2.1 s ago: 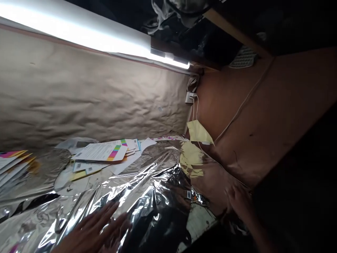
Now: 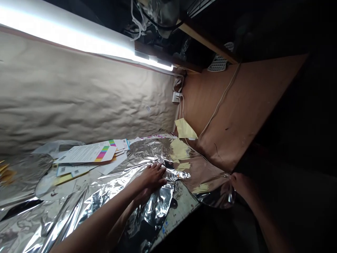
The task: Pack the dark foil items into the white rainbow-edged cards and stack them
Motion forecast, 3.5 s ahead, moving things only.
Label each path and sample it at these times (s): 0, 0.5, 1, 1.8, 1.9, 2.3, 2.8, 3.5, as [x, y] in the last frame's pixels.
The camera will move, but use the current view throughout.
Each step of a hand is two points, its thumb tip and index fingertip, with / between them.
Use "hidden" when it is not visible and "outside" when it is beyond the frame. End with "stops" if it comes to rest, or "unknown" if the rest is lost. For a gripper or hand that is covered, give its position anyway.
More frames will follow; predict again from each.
silver foil balloon: [166, 170] [166, 172] [168, 169] [165, 176] [158, 179] [152, 187] [160, 179] [141, 185]
left hand: [167, 181]/[167, 170] [211, 181]/[206, 173] [213, 163]/[207, 171] [154, 165]/[151, 168] [135, 178]/[133, 183] [142, 169]/[136, 166] [150, 169]/[143, 168] [109, 177]/[103, 176]
right hand: [230, 176]/[231, 182] [219, 165]/[223, 169] [209, 163]/[210, 166] [179, 167]/[178, 157] [168, 169]/[167, 159] [163, 173]/[163, 163] unknown

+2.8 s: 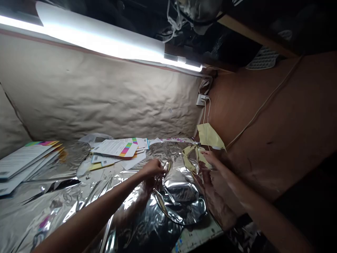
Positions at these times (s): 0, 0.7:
silver foil balloon: [176, 186] [156, 187]
left hand: [168, 173]/[161, 171] [130, 174]/[124, 171]

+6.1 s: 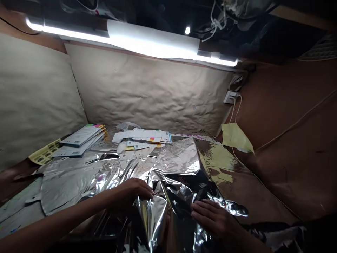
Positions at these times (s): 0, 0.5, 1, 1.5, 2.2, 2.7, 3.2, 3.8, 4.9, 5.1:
silver foil balloon: [174, 207] [186, 158] [186, 166] [185, 161] [184, 161] [166, 159] [165, 181] [171, 187] [175, 188] [173, 184]
left hand: [148, 198]/[156, 200] [165, 159]/[163, 160] [168, 158]/[167, 148] [177, 168]/[174, 157] [171, 162]/[166, 144] [150, 151]/[154, 150] [146, 183]/[144, 191] [147, 202]/[162, 192] [159, 178]/[154, 184] [158, 176]/[151, 182]
right hand: [204, 223]/[192, 214] [203, 169]/[204, 174] [204, 165]/[207, 169] unknown

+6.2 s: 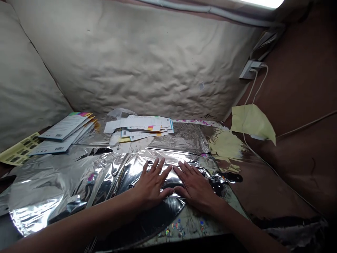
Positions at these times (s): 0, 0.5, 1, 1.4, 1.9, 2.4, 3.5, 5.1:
silver foil balloon: [174, 181] [173, 197] [157, 221] [150, 228] [159, 188] [159, 205] [172, 185] hidden
left hand: [174, 190]/[173, 167] [161, 183]/[169, 170] [155, 226]/[169, 194] [146, 224]/[157, 204] [144, 205]/[148, 190] [144, 219]/[148, 180] [165, 189]/[162, 179] outside/[162, 221]
right hand: [175, 189]/[173, 168] [192, 235]/[185, 204] [182, 229]/[163, 207] [173, 231]/[155, 214] [166, 193]/[169, 180] [169, 251]/[162, 204] [179, 185]/[189, 167] unknown

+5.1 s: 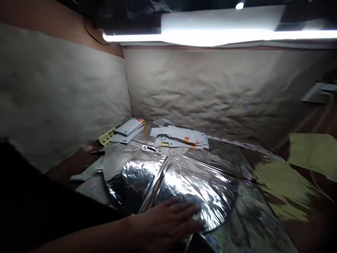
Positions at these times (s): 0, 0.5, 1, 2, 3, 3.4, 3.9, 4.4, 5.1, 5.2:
silver foil balloon: hidden [219, 166] [228, 164] [229, 167] [243, 161] [233, 170] [225, 166] hidden hidden hidden
white rainbow-edged card sleeve: [176, 134] [176, 134] [182, 134] [209, 175] [196, 152] [198, 152] [197, 154] [209, 163] [198, 181] [197, 179]
left hand: outside/[203, 219] [140, 157]/[141, 148] [185, 138]/[187, 139] [204, 189]/[208, 161] [204, 172]/[211, 142] [203, 172]/[218, 148] [203, 174]/[217, 149] [214, 185]/[226, 158] [200, 203]/[204, 170] [201, 202]/[204, 170]

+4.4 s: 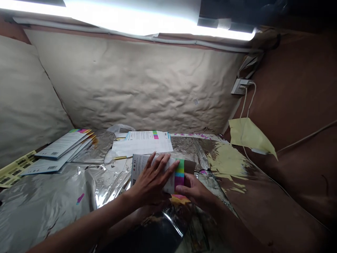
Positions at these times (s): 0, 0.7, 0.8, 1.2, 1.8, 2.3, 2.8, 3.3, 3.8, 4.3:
white rainbow-edged card sleeve: [160, 174] [154, 195] [153, 194] [153, 199] [135, 176] [131, 236] [138, 238] [137, 245] [136, 247] [138, 242]
left hand: [172, 194]/[179, 161] [158, 224]/[164, 177] [158, 224]/[163, 178] [157, 225]/[161, 179] [155, 191]/[144, 157] [147, 186]/[148, 181] [142, 185]/[144, 184] [138, 193]/[145, 192] [137, 199]/[151, 193] [134, 197]/[144, 175]
right hand: [178, 186]/[169, 176] [172, 190]/[168, 189] [170, 192]/[167, 190] [170, 174]/[170, 173] [157, 166]/[160, 153] [152, 191]/[148, 183] [156, 186]/[149, 174] [157, 190]/[149, 180] [153, 207]/[151, 201] [150, 221]/[147, 192]

